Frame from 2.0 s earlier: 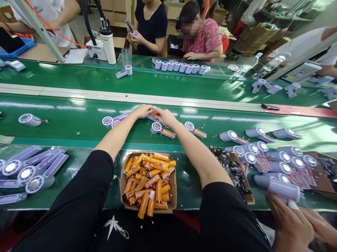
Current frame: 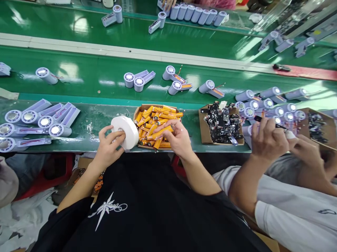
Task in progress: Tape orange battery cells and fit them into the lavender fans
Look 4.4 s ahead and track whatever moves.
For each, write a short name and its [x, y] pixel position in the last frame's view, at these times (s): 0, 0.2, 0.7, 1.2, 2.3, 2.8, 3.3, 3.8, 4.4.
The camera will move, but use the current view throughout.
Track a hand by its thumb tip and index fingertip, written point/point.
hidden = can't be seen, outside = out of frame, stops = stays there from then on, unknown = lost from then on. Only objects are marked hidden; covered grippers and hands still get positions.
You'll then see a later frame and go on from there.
white tape roll: [125, 132] [128, 133] [132, 134] [127, 142] [104, 128] stops
lavender handheld fan: [143, 81] [143, 81] [143, 81] [143, 81] [134, 82] [114, 87] [121, 89] [124, 89] [137, 85]
orange battery cell: [163, 132] [159, 135] [152, 136] [209, 104] [182, 99] [139, 87] [132, 86] [129, 93] [141, 89]
left hand: [120, 143]/[128, 137] [120, 143]/[132, 137] [124, 142]/[138, 138] [126, 151]/[129, 142] [130, 90]/[133, 91] [117, 91]/[117, 92] [122, 84]/[122, 89] [124, 81]/[125, 85] [122, 97]/[120, 88]
right hand: [158, 132]/[159, 128] [165, 123]/[154, 122] [146, 140]/[145, 130] [196, 115]/[204, 96] [185, 95]/[194, 82] [132, 84]/[132, 72] [127, 89]/[123, 81] [126, 96]/[124, 91] [145, 87]/[141, 87]

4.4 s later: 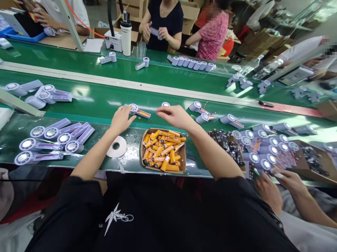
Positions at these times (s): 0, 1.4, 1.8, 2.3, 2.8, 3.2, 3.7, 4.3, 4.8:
white tape roll: [116, 146] [139, 146] [149, 152] [156, 151] [155, 187] [113, 149] stops
lavender handheld fan: [165, 105] [165, 105] [165, 105] [165, 105] [165, 105] [165, 105] [199, 113] [126, 118] [127, 118]
orange battery cell: hidden [191, 162] [202, 160] [207, 164] [244, 151] [249, 169] [282, 188] [240, 160] [130, 116]
left hand: [134, 120]/[132, 113] [135, 160]/[141, 150] [139, 161]/[150, 156] [145, 160]/[160, 157] [146, 185]/[153, 176] [138, 142]/[139, 133] [192, 116]/[191, 113] [127, 117]/[125, 115] [130, 115]/[128, 111]
right hand: [157, 115]/[153, 114] [175, 164]/[169, 158] [177, 152]/[174, 146] [173, 150]/[170, 150] [217, 140]/[215, 133] [226, 164]/[224, 155] [240, 178]/[237, 168] [197, 137]/[196, 129] [132, 114]/[130, 110]

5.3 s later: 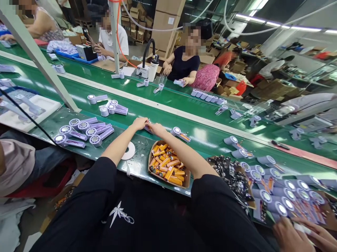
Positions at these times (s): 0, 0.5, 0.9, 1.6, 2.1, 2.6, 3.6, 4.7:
white tape roll: [128, 150] [128, 150] [129, 145] [143, 146] [145, 144] [146, 147] [128, 144] [128, 145]
lavender handheld fan: [147, 127] [180, 128] stops
lavender handheld fan: [116, 109] [116, 109] [116, 109] [116, 109] [116, 109] [116, 109] [116, 109] [137, 114]
orange battery cell: [148, 126] [185, 129] stops
orange battery cell: hidden hidden hidden hidden [185, 139] [196, 144] [217, 147] [227, 149]
left hand: [149, 125]/[147, 122] [143, 129]/[143, 123] [129, 156]/[130, 149] [137, 153]/[145, 149] [138, 153]/[148, 147] [140, 153]/[149, 150] [131, 156]/[132, 148] [156, 124]/[156, 118]
right hand: [148, 130]/[148, 127] [168, 136]/[165, 130] [163, 167]/[161, 160] [163, 147]/[159, 146] [170, 138]/[167, 138] [170, 147]/[168, 148] [217, 144]/[210, 142] [215, 156]/[217, 153]

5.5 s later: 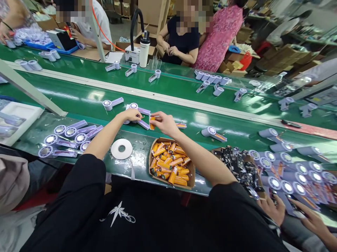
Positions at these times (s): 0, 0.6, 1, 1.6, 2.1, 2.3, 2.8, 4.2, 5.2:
white tape roll: [122, 148] [122, 148] [122, 148] [123, 147] [122, 150] [122, 148] [138, 154] [157, 172] [123, 146]
lavender handheld fan: [138, 120] [142, 122] [147, 120] [178, 127] stops
orange battery cell: [152, 122] [145, 122] [185, 128] stops
orange battery cell: hidden hidden hidden [173, 145] [178, 165] [176, 165] [171, 163] [200, 174] [283, 196]
left hand: [140, 120]/[140, 121] [145, 118]/[145, 119] [148, 117]/[148, 113] [120, 159]/[123, 152] [121, 161]/[124, 151] [119, 160]/[122, 154] [137, 167]/[139, 158] [156, 183]/[162, 174] [119, 159]/[124, 149]
right hand: [149, 123]/[150, 118] [143, 125]/[145, 123] [154, 145]/[153, 141] [170, 144]/[166, 140] [169, 165]/[169, 158] [170, 165]/[170, 159] [158, 166]/[157, 161] [190, 165]/[183, 153] [257, 185]/[250, 177]

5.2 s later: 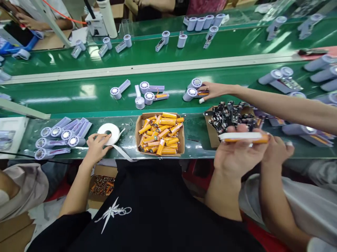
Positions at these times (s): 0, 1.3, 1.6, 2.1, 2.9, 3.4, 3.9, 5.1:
white tape roll: [108, 134] [108, 136] [108, 136] [108, 136] [113, 139] [120, 134] [124, 139] [105, 139]
lavender handheld fan: [119, 90] [105, 101] [107, 102] [109, 102] [94, 105] stops
orange battery cell: [244, 138] [125, 93] [105, 94] [104, 97] [100, 105] stops
orange battery cell: hidden hidden hidden hidden hidden hidden [139, 120] [165, 118]
left hand: [109, 146]/[111, 136] [106, 105]/[107, 105] [109, 100]/[110, 100] [112, 97]/[113, 97] [113, 147]/[114, 143] [121, 145]/[122, 136] [126, 149]/[128, 141] [108, 148]/[108, 140]
right hand: [236, 135]/[233, 129] [131, 103]/[134, 93] [109, 100]/[108, 95] [113, 107]/[113, 103] [121, 166]/[124, 164] [141, 133]/[142, 129] [144, 122]/[147, 117] [177, 117]/[163, 107]

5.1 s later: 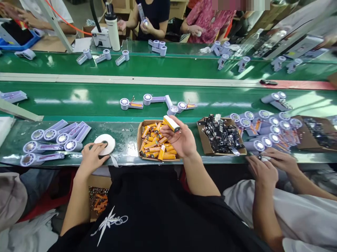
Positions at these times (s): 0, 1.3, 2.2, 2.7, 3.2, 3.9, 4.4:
white tape roll: [104, 144] [104, 145] [104, 145] [105, 145] [123, 136] [128, 144] [139, 143]
lavender handheld fan: [153, 99] [110, 100] [114, 105] [121, 103] stops
orange battery cell: [171, 124] [143, 95] [134, 101] [129, 104] stops
orange battery cell: hidden hidden hidden hidden hidden [161, 132] [153, 138]
left hand: [107, 153]/[107, 145] [109, 107]/[111, 106] [118, 102]/[119, 102] [107, 152]/[109, 143] [121, 148]/[125, 143] [124, 154]/[131, 147] [131, 152]/[144, 148]
right hand: [183, 123]/[167, 114] [141, 100]/[143, 90] [120, 111]/[120, 108] [159, 130]/[156, 131] [132, 179]/[137, 180] [170, 131]/[164, 121] [151, 141]/[145, 136]

